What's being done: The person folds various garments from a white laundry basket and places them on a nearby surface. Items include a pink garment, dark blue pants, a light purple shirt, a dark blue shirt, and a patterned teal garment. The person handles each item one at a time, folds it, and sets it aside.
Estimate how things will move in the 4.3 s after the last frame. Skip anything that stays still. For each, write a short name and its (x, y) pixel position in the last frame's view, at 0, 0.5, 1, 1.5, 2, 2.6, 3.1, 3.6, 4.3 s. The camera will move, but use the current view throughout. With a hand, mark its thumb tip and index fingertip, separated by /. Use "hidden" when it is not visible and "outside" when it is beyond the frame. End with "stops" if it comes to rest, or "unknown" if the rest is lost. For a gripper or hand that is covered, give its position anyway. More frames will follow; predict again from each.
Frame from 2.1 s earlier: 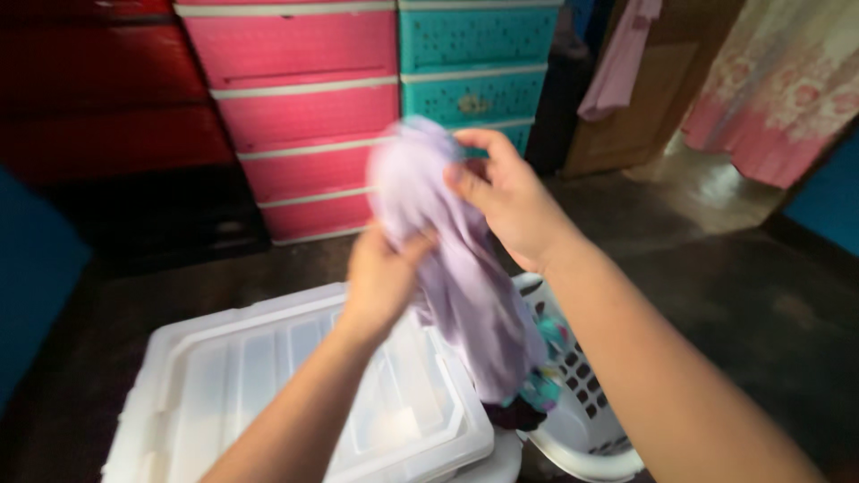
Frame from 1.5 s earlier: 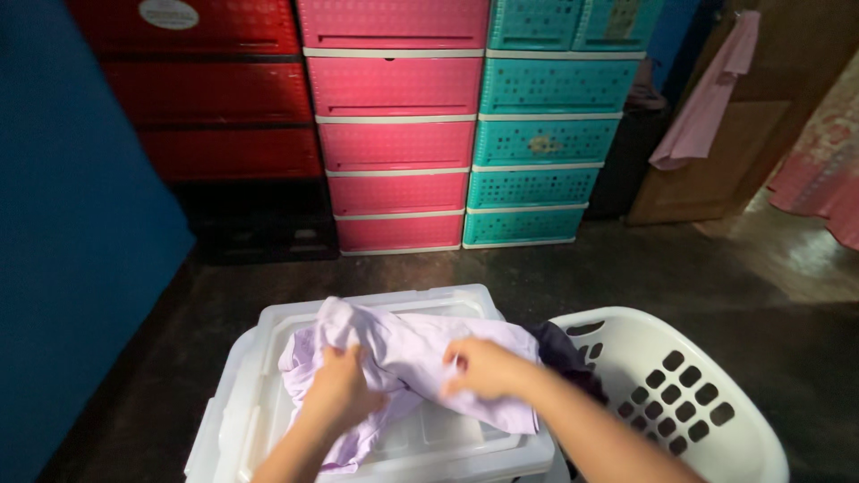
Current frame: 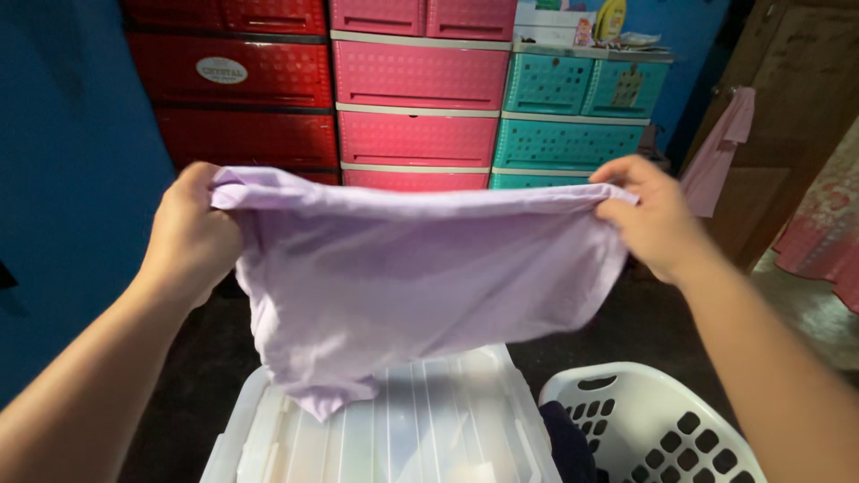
light purple shirt: (416, 268) (393, 291) (411, 404) (407, 406) (409, 403) (401, 290) (403, 388) (398, 403) (408, 400)
left hand: (228, 208)/(230, 178) (226, 185)/(236, 156) (258, 481)/(270, 452) (276, 408)/(254, 420) (239, 364)/(254, 378) (220, 176)/(223, 222) (265, 405)/(259, 431) (236, 480)/(241, 466) (291, 407)/(282, 391)
right hand: (602, 209)/(596, 185) (559, 235)/(547, 226) (617, 393)/(609, 409) (539, 384)/(532, 385) (572, 335)/(560, 340) (587, 221)/(581, 222) (558, 386)/(556, 378) (556, 417)/(545, 413) (536, 390)/(529, 373)

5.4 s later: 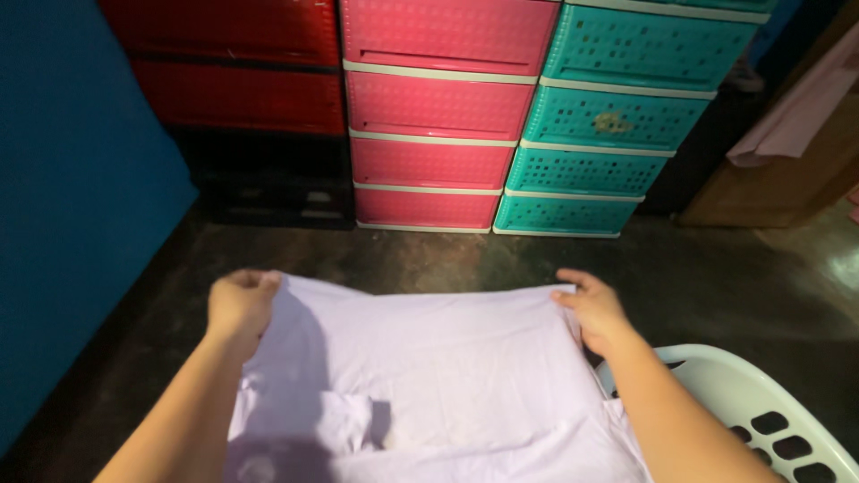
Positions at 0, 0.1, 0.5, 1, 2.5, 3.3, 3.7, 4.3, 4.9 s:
light purple shirt: (429, 389) (421, 388) (415, 447) (402, 443) (512, 455) (421, 454) (429, 433) outside hidden
left hand: (282, 278)/(278, 284) (263, 279)/(262, 279) (225, 477)/(225, 434) (329, 470)/(295, 408) (519, 473)/(476, 398) (382, 401)/(372, 385) (435, 434)/(413, 390) (465, 451)/(426, 398) unknown
right hand: (553, 296)/(554, 275) (569, 295)/(571, 268) (618, 411)/(605, 394) (561, 392)/(588, 408) (575, 396)/(569, 389) (428, 431)/(431, 382) (432, 439)/(431, 385) (499, 431)/(519, 400) unknown

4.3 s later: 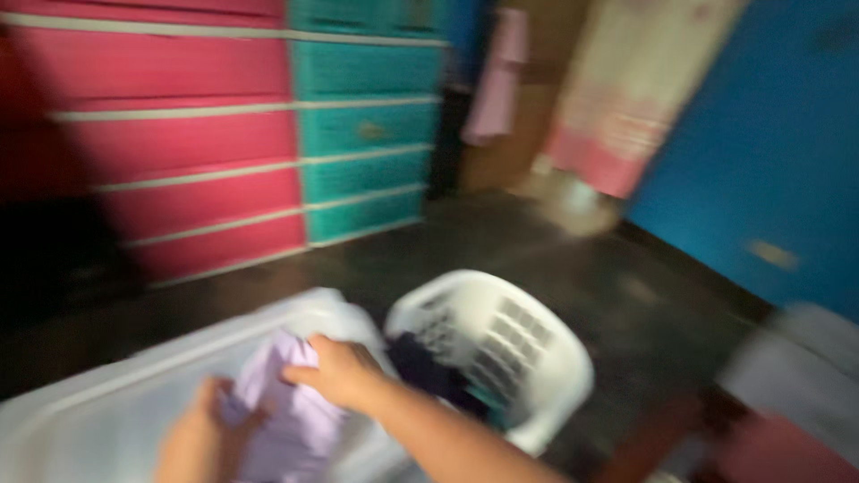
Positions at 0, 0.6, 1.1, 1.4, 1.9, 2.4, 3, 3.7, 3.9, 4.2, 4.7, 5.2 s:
light purple shirt: (285, 409) outside outside outside outside hidden hidden hidden hidden hidden hidden hidden
dark blue printed shirt: (427, 369) (427, 369) (427, 369) (427, 369) (427, 369) (409, 372) (413, 311) (314, 291) (260, 296) (165, 376) (195, 380) (223, 372)
left hand: (273, 407)/(228, 384) (835, 363)/(830, 326) outside outside (715, 392)/(650, 346) (386, 344)/(377, 325) (396, 300)/(370, 265) (218, 135)/(223, 157) outside/(15, 163) outside (154, 387)/(103, 328) (217, 446)/(192, 408)
right hand: (286, 373)/(305, 346) outside outside outside (854, 469)/(842, 386) (439, 375)/(429, 347) (387, 240)/(382, 237) (334, 205)/(317, 179) (394, 192)/(384, 180) (425, 211)/(405, 208) (295, 397)/(308, 374) (301, 357)/(311, 355)

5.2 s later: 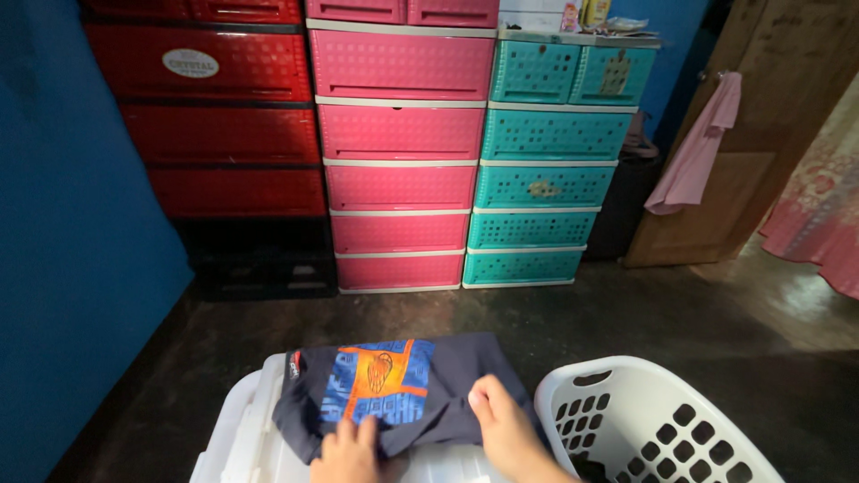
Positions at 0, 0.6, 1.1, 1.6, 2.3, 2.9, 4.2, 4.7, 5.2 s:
dark blue printed shirt: (403, 396) (378, 328) (385, 400) (409, 381) (383, 381) (367, 390) (382, 232) (387, 392) (395, 403)
left hand: (380, 458)/(369, 416) (170, 320)/(183, 307) (216, 432)/(239, 430) (256, 309)/(247, 313) (262, 416)/(241, 420) (251, 378)/(244, 391) (312, 163)/(307, 123) (348, 359)/(336, 335) (345, 446)/(338, 419)
right hand: (469, 406)/(477, 407) (587, 321)/(579, 309) (621, 396)/(615, 393) (539, 326)/(550, 317) (353, 323)/(360, 318) (377, 308)/(383, 311) (470, 236)/(457, 205) (457, 458)/(444, 434) (447, 453)/(433, 421)

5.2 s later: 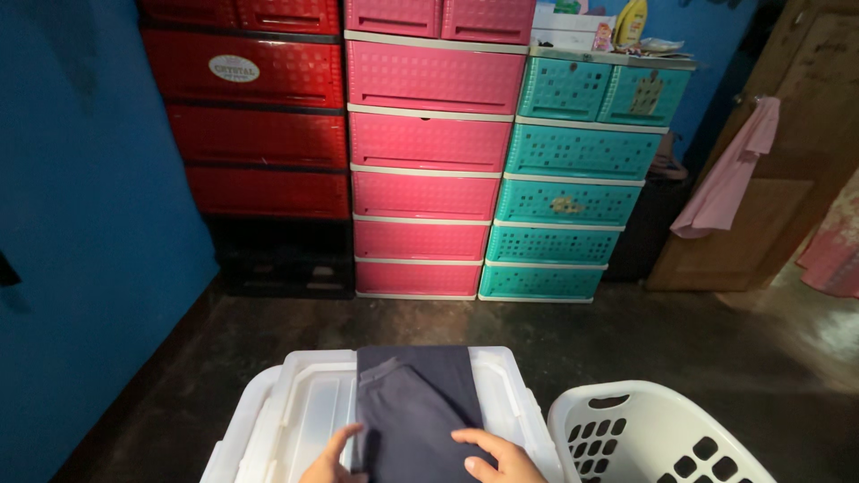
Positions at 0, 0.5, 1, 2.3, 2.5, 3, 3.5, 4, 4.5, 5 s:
dark blue printed shirt: (416, 413) (422, 421) (419, 432) (411, 419) (388, 406) outside hidden hidden hidden hidden
left hand: (364, 452)/(357, 424) outside/(367, 482) (388, 411)/(353, 375) (366, 392)/(348, 396) (333, 379)/(311, 380) outside unknown
right hand: (468, 468)/(455, 434) outside (461, 397)/(469, 366) (443, 385)/(467, 386) (430, 362)/(452, 354) outside unknown

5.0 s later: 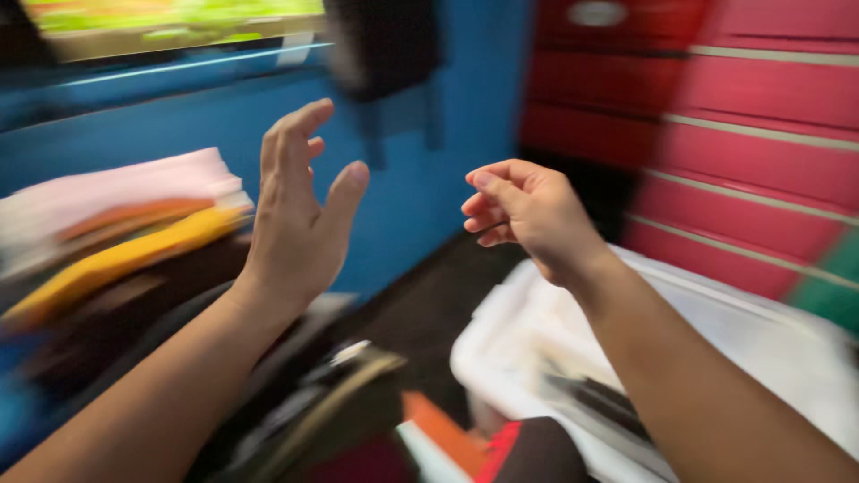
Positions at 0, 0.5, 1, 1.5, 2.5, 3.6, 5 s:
dark blue pants with white stripe: hidden hidden outside outside outside outside (689, 330)
left hand: (360, 172)/(331, 110) (828, 262)/(820, 238) outside outside outside outside (561, 241)/(554, 236)
right hand: (481, 178)/(470, 189) (855, 249)/(838, 257) outside outside outside outside outside

